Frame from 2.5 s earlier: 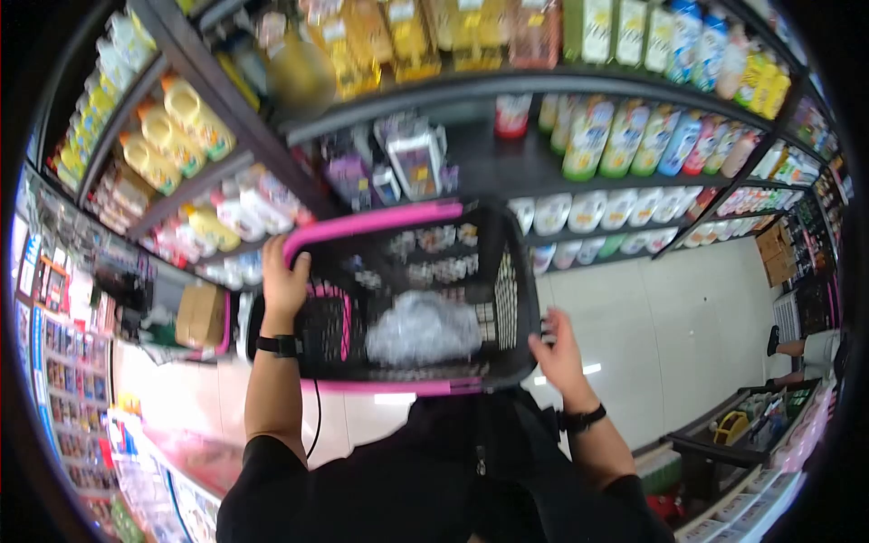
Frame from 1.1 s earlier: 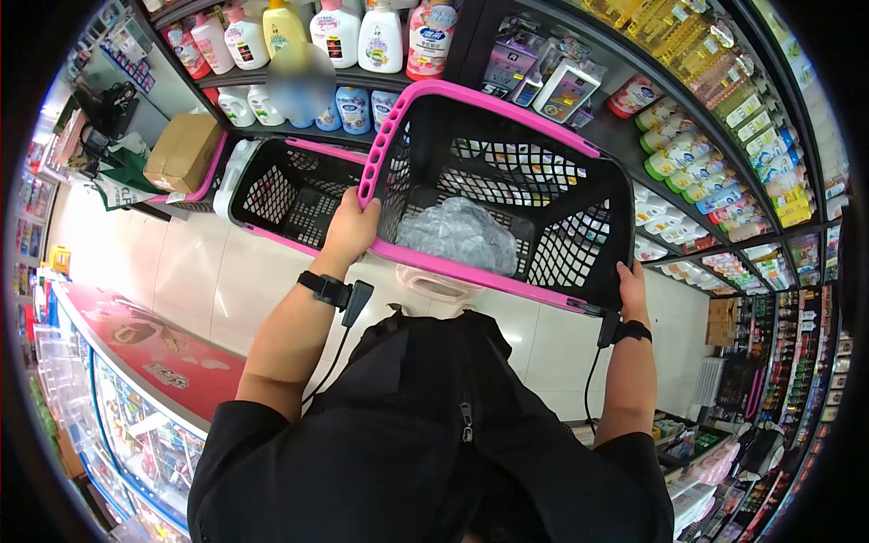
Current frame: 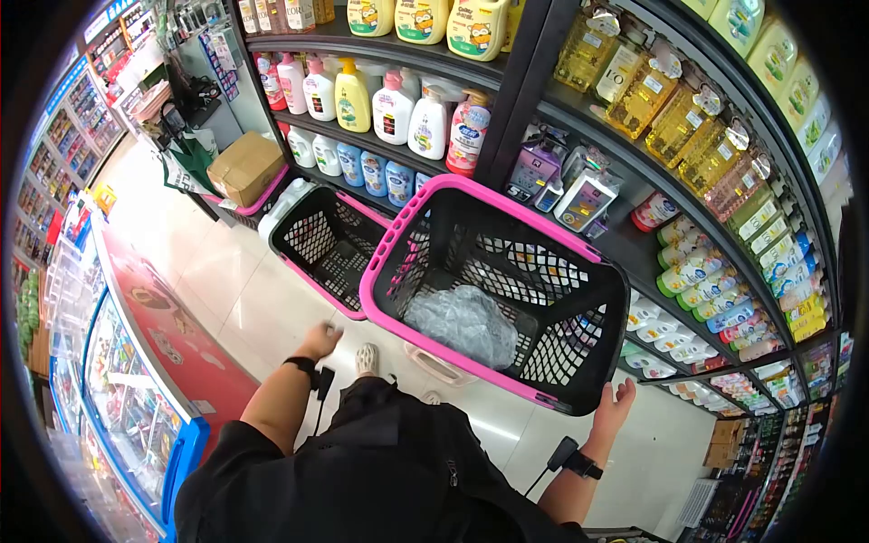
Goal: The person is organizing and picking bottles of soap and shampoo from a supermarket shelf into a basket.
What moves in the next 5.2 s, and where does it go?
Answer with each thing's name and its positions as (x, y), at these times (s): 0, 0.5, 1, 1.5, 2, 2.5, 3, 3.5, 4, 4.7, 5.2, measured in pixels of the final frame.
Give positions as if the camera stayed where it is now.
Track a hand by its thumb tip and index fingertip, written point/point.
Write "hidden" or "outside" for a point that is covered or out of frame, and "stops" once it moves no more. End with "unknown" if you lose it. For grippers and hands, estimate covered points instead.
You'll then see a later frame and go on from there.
cream bottle with orange pump: (478, 20) (478, 20) (478, 20) (489, 15) (491, 17) (454, 49) (346, 167) (407, 234) (472, 278) (448, 267) (451, 271)
left hand: (339, 330)/(330, 331) (288, 363)/(282, 368) (256, 299)/(255, 297) (269, 292)/(267, 292) (266, 288)/(265, 289) (249, 284)/(250, 287) (301, 183)/(345, 137) (370, 239)/(397, 206) (256, 319)/(256, 315) (237, 325)/(233, 326) (238, 348)/(234, 350)
right hand: (608, 384)/(627, 378) (463, 318)/(482, 301) (382, 180)/(399, 154) outside outside outside/(455, 4) (321, 114)/(341, 117) (390, 226)/(405, 186) (457, 276)/(478, 264) (438, 266)/(453, 253) (443, 262)/(455, 266)

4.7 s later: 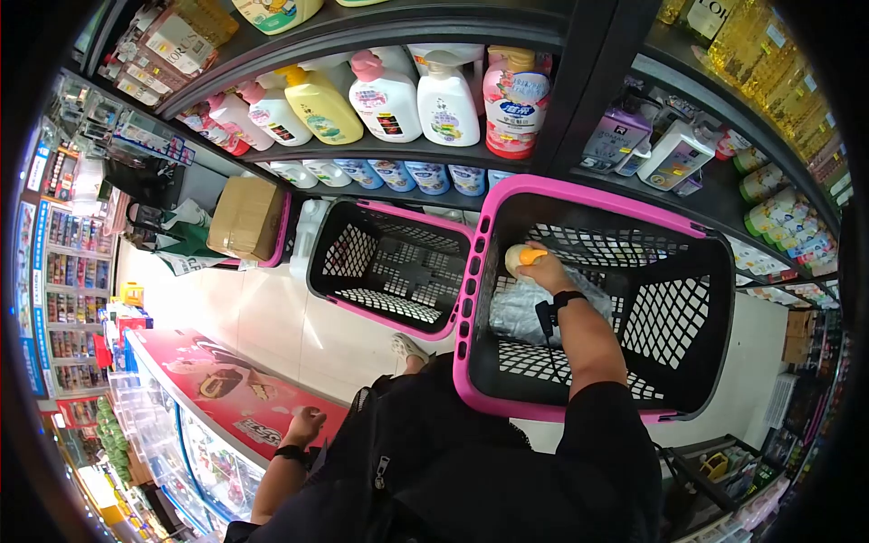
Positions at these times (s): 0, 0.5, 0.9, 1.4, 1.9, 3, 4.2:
cream bottle with orange pump: outside outside outside outside outside outside (507, 357)
left hand: (323, 416)/(318, 413) (332, 425)/(328, 425) (336, 415)/(333, 417) (341, 378)/(335, 385) (334, 345)/(335, 348) (292, 314)/(294, 317) (437, 359)/(457, 304)
right hand: (516, 271)/(525, 244) (519, 262)/(532, 259) (517, 263)/(534, 254) (526, 291)/(543, 271) (416, 53)/(433, 33) outside (511, 396)/(518, 337)

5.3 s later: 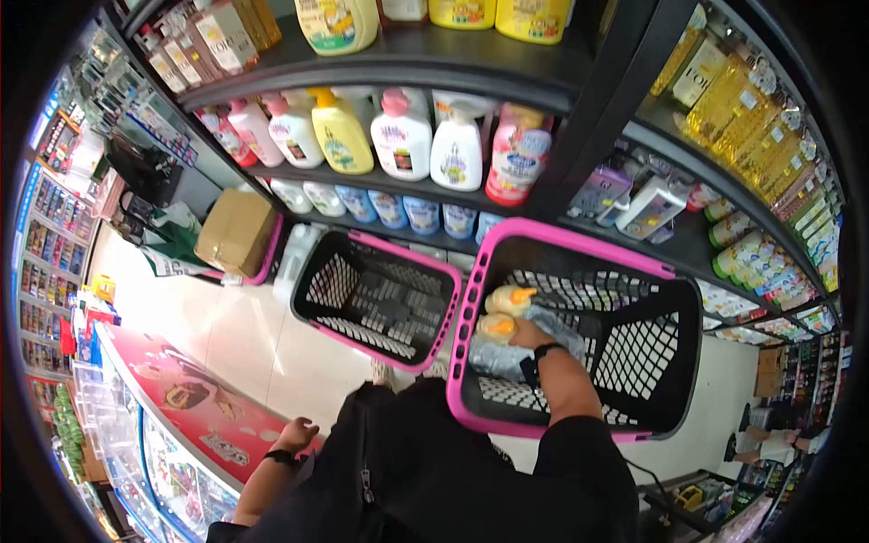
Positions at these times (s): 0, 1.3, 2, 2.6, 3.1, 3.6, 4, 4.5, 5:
cream bottle with orange pump: (337, 20) (337, 20) (348, 24) (352, 324) (518, 374) (500, 356) (487, 349) (492, 356) (483, 359)
left hand: (316, 429)/(308, 423) (294, 394)/(292, 396) (270, 365)/(271, 364) (333, 357)/(361, 248) (467, 354)/(488, 311) (296, 426)/(292, 424) (312, 428)/(307, 428) (311, 417)/(306, 424) (315, 378)/(309, 386)
right hand: (506, 344)/(502, 323) outside outside (361, 319)/(375, 291) (516, 393)/(526, 347) (505, 376)/(509, 360) (492, 372)/(492, 356) (505, 373)/(506, 355) (539, 358)/(547, 343)

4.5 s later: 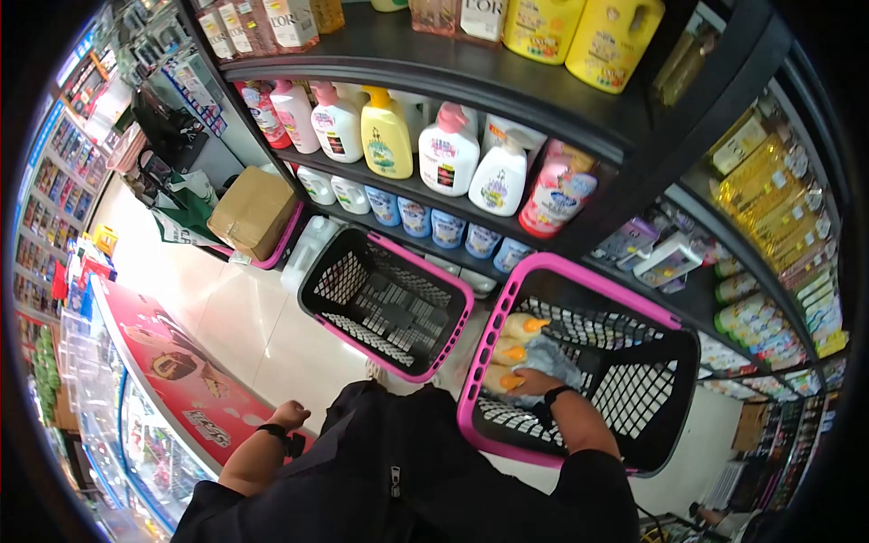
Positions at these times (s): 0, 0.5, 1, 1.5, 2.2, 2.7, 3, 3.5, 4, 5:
pink L'Oreal pump bottle: (291, 20) (291, 20) (291, 20) (291, 20) (300, 3) (304, 3) (283, 42) (362, 192) (362, 289) (561, 363)
left hand: (307, 412)/(300, 418) (315, 374)/(308, 380) (241, 70)/(236, 56) outside outside outside (246, 28)/(237, 4) (303, 209)/(314, 127) (316, 321)/(357, 297) (542, 395)/(584, 343)
right hand: (506, 397)/(509, 379) (541, 387)/(550, 372) (503, 386)/(524, 373) (452, 392)/(466, 399) (450, 394)/(473, 393) (451, 403)/(480, 396) (475, 396)/(510, 388) (292, 249)/(347, 179) (308, 318)/(361, 272) (604, 419)/(634, 398)

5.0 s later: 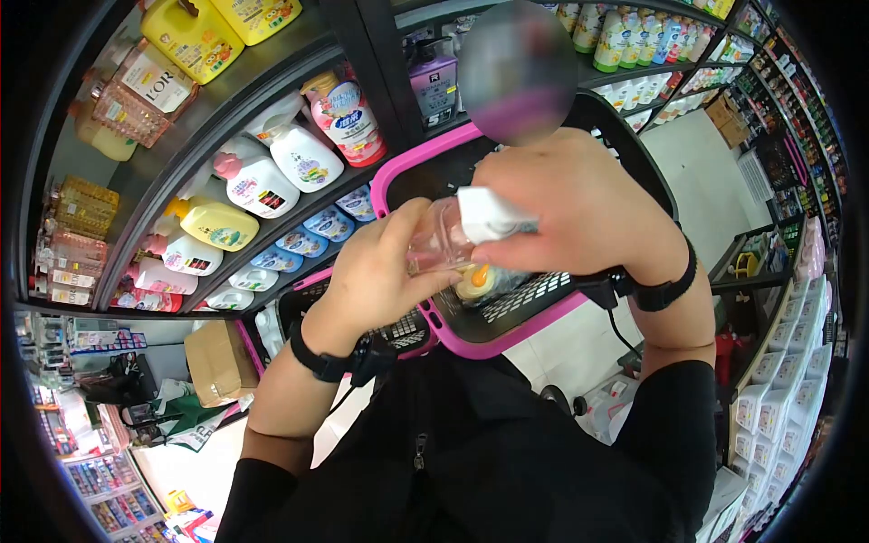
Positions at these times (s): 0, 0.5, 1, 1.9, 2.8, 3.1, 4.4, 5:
pink L'Oreal pump bottle: (448, 233) (506, 209) (477, 213) (495, 208) hidden hidden hidden (475, 210)
pink pump bottle with tag: (79, 254) (79, 254) (79, 254) (79, 254) (71, 242) (73, 237) (304, 293) (502, 214)
left hand: (447, 277)/(425, 204) (360, 395)/(355, 398) (395, 461)/(393, 466) (309, 397)/(312, 402) (84, 251)/(68, 283) (89, 246)/(73, 274) (306, 332)/(267, 293) (363, 299)/(334, 273)
right hand: (494, 247)/(498, 201) (499, 211)/(505, 191) (485, 216)/(484, 203) (500, 210)/(504, 193) (490, 300)/(499, 286) (484, 301)/(491, 283) (303, 282)/(306, 237) (502, 221)/(506, 190)

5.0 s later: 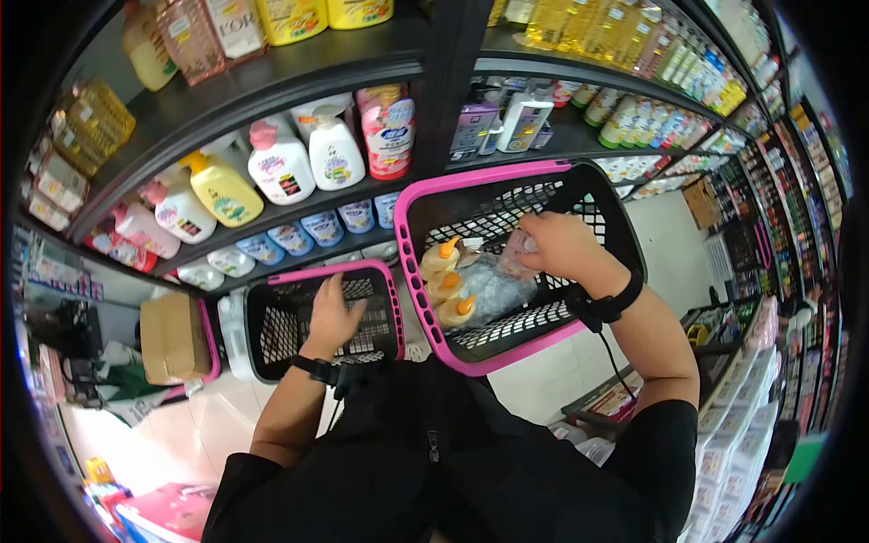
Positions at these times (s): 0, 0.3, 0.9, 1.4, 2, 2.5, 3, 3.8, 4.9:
pink pump bottle with tag: (520, 252) (507, 268) (475, 266) (469, 264) hidden hidden hidden hidden hidden
pink L'Oreal pump bottle: (61, 183) (61, 183) (61, 183) (61, 183) (61, 183) (61, 183) (59, 178) (78, 197) (420, 288)
left hand: (364, 304)/(339, 273) (330, 430)/(326, 434) (347, 464)/(349, 474) (343, 459)/(340, 468) (240, 396)/(236, 401) (48, 201)/(37, 215) unknown
right hand: (520, 258)/(528, 233) (509, 276)/(508, 254) (487, 274)/(480, 253) (480, 272)/(473, 253) (483, 275)/(485, 258) (477, 312)/(485, 303) (479, 328)/(487, 326) (491, 310)/(496, 302) (453, 284)/(452, 229)

